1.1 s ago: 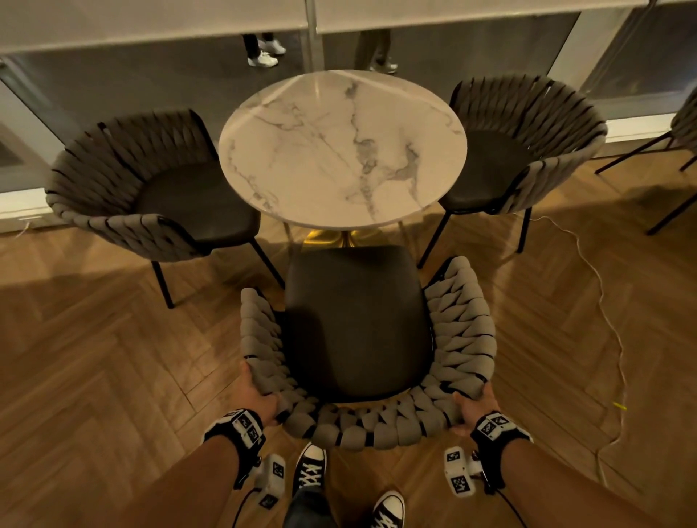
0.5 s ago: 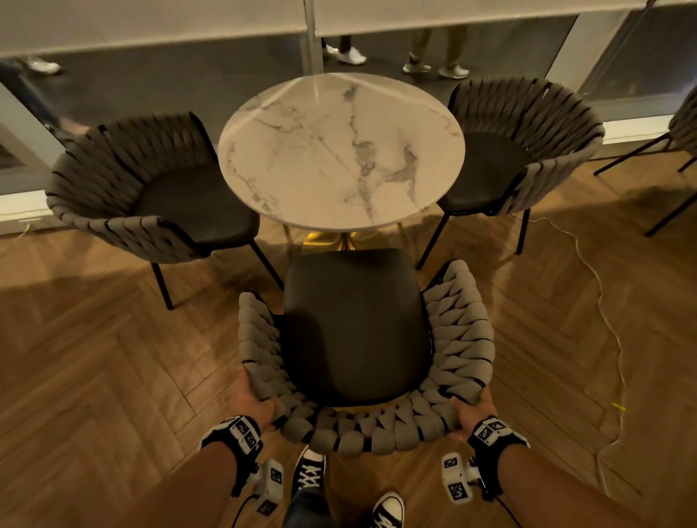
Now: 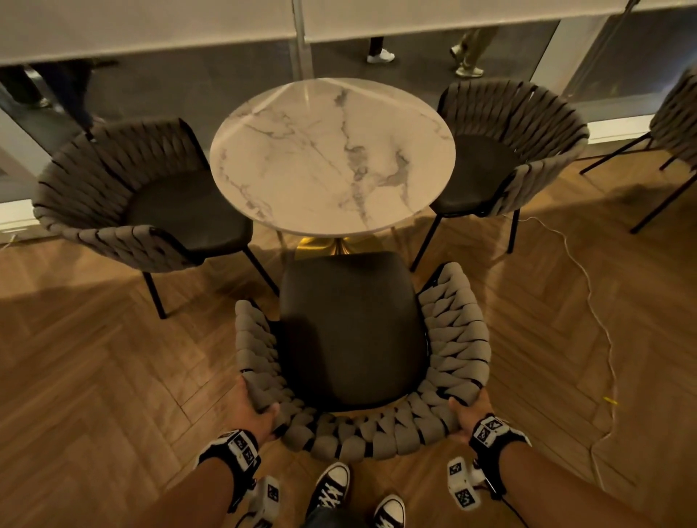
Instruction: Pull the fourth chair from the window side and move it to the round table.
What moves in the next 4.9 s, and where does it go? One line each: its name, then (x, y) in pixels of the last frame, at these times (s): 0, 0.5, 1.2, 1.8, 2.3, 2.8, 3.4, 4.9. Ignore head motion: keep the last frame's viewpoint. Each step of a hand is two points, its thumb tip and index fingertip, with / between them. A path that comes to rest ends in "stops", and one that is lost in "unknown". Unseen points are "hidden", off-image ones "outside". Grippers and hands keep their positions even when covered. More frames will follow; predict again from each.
grey woven-back chair: (355, 352) (406, 274) stops
grey woven-back chair: (498, 159) (498, 159) (498, 159) (498, 159) (498, 159) (498, 159) (498, 147) (480, 147)

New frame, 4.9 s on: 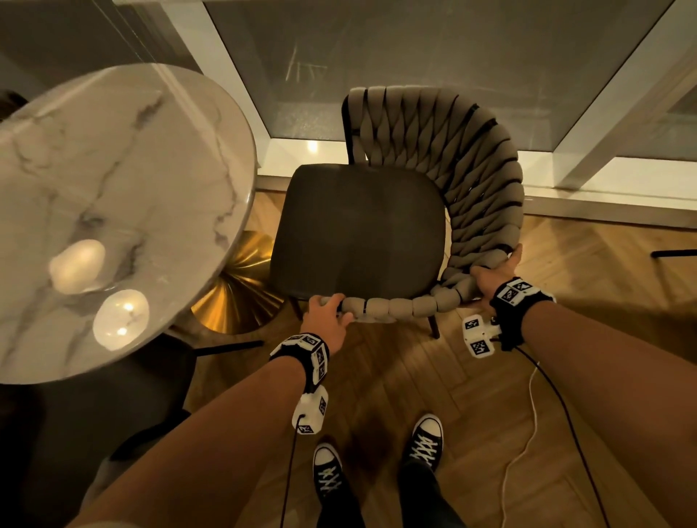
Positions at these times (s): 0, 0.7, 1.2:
left hand: (349, 313)/(343, 297) (341, 328)/(333, 309) (344, 332)/(335, 312)
right hand: (468, 270)/(519, 245) (468, 288)/(518, 267) (467, 288)/(518, 267)

